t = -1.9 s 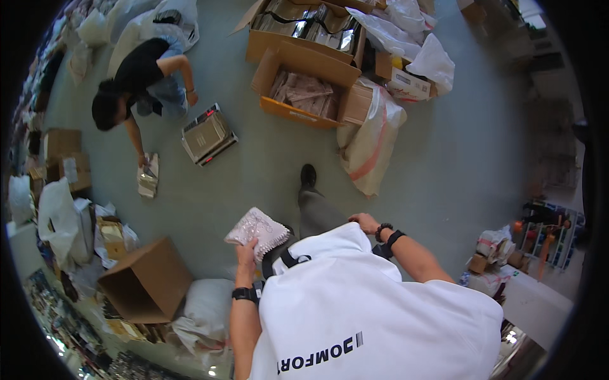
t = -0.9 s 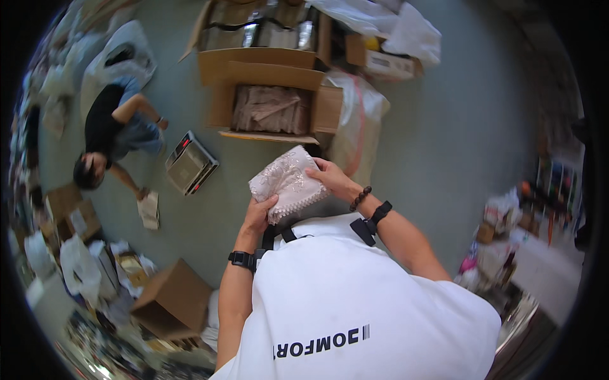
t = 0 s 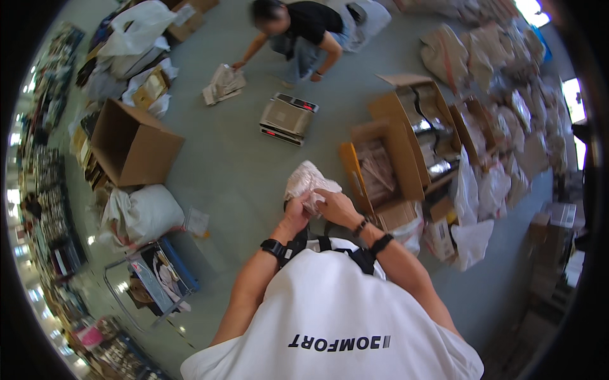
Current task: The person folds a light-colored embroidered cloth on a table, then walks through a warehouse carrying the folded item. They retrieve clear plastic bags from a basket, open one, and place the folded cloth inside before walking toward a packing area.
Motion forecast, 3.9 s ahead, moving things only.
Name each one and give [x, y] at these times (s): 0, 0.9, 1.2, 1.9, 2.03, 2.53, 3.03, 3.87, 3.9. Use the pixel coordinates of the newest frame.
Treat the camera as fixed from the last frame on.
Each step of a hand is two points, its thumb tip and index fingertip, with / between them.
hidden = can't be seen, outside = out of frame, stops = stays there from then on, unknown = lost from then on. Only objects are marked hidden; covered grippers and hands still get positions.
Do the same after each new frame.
folded pale pink embroidered cloth: [309, 185] [264, 208] [260, 204] [330, 238] [342, 256] [390, 291] [421, 276] [330, 305] [328, 306]
left hand: [308, 191]/[315, 188] [273, 216]/[272, 209] [264, 211]/[266, 204] [321, 238]/[328, 229] [334, 254]/[341, 247] [384, 288]/[388, 279] [414, 275]/[414, 269] [330, 301]/[327, 297] [330, 302]/[328, 298]
right hand: [319, 201]/[315, 190] [284, 213]/[277, 208] [273, 206]/[270, 201] [330, 291]/[331, 284] [332, 312]/[334, 306] [362, 352]/[364, 348] [358, 375]/[354, 374] [428, 316]/[426, 314] [427, 316]/[425, 314]

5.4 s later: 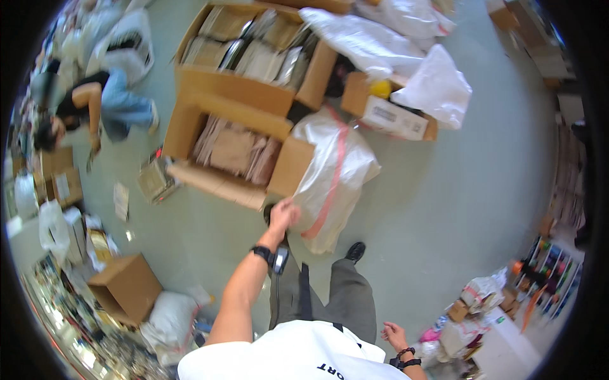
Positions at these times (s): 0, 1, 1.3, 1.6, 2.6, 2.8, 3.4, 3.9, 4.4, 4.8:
left hand: [293, 208]/[291, 200] [487, 99]/[481, 95] [508, 43]/[504, 40] [500, 29]/[496, 29] outside outside unknown
right hand: [386, 326]/[384, 324] [503, 200]/[498, 201] [510, 140]/[507, 142] [532, 56]/[530, 55] outside unknown

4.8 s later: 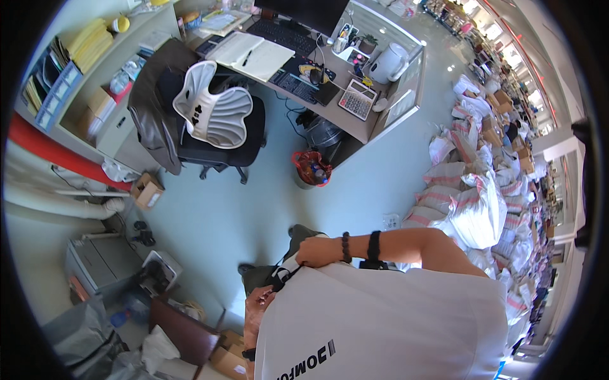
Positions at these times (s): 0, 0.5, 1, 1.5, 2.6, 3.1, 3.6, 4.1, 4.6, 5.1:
left hand: [275, 294]/[272, 289] [253, 296]/[255, 290] [240, 302]/[246, 296] [229, 315]/[231, 304] [233, 295]/[237, 290] [223, 292]/[226, 289] [178, 229]/[183, 230] [160, 201]/[165, 202] [166, 189]/[162, 187] [280, 219]/[285, 217]
right hand: [309, 263]/[310, 262] [305, 278]/[297, 278] [292, 280]/[285, 281] [269, 280]/[263, 281] [159, 257]/[160, 259] [134, 261]/[137, 262] [130, 293]/[133, 293] [165, 306]/[167, 304] [178, 301]/[180, 302] [190, 315]/[184, 317]

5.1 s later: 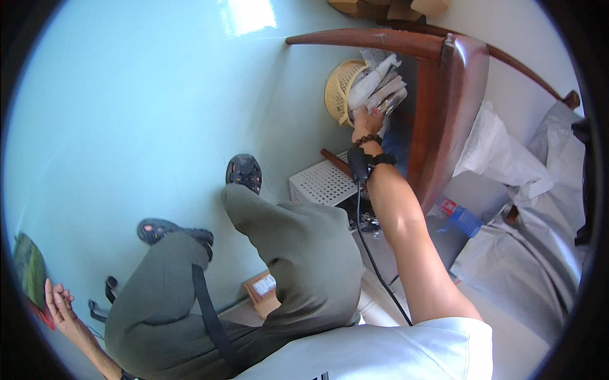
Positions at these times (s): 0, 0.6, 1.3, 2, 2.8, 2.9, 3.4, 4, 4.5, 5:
bundle of clear plastic bags: [392, 101] [392, 101] [392, 101] [395, 100] [276, 118] [215, 110] [83, 97] [153, 351] hidden hidden
left hand: [56, 295]/[50, 282] [51, 180]/[51, 151] [64, 191]/[61, 168] [63, 195]/[61, 173] [97, 188]/[97, 143] [136, 174]/[135, 119] [94, 133]/[110, 119] [195, 349]/[147, 301] unknown
right hand: [363, 104]/[372, 108] [360, 112]/[364, 113] [369, 95]/[380, 96] [367, 94]/[374, 96] [283, 143]/[286, 128] [228, 137]/[235, 110] [110, 147]/[104, 100] [179, 369]/[177, 351] unknown

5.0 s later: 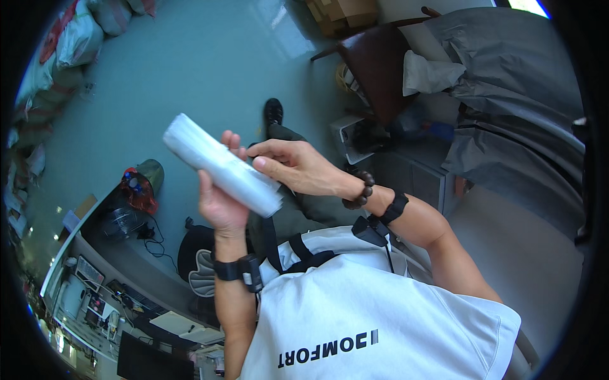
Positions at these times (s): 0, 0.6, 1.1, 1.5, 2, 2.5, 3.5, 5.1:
bundle of clear plastic bags: [224, 165] [39, 145] hidden hidden hidden hidden hidden hidden
left hand: [194, 171]/[215, 137] [59, 143]/[73, 99] unknown
right hand: [264, 164]/[257, 155] [69, 167]/[67, 135] unknown

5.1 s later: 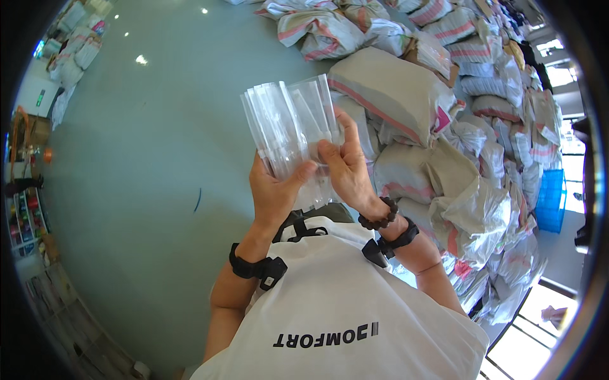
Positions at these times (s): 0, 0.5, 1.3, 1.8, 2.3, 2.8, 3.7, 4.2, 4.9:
bundle of clear plastic bags: [292, 138] [231, 45] [162, 8] [144, 8] outside outside outside outside outside
left hand: [309, 159]/[288, 139] [247, 46]/[228, 44] [164, 6]/[162, 6] [141, 7]/[144, 8] outside outside outside outside outside
right hand: [324, 145]/[327, 117] [252, 41]/[251, 45] outside/[178, 1] outside/[155, 3] outside outside outside outside outside

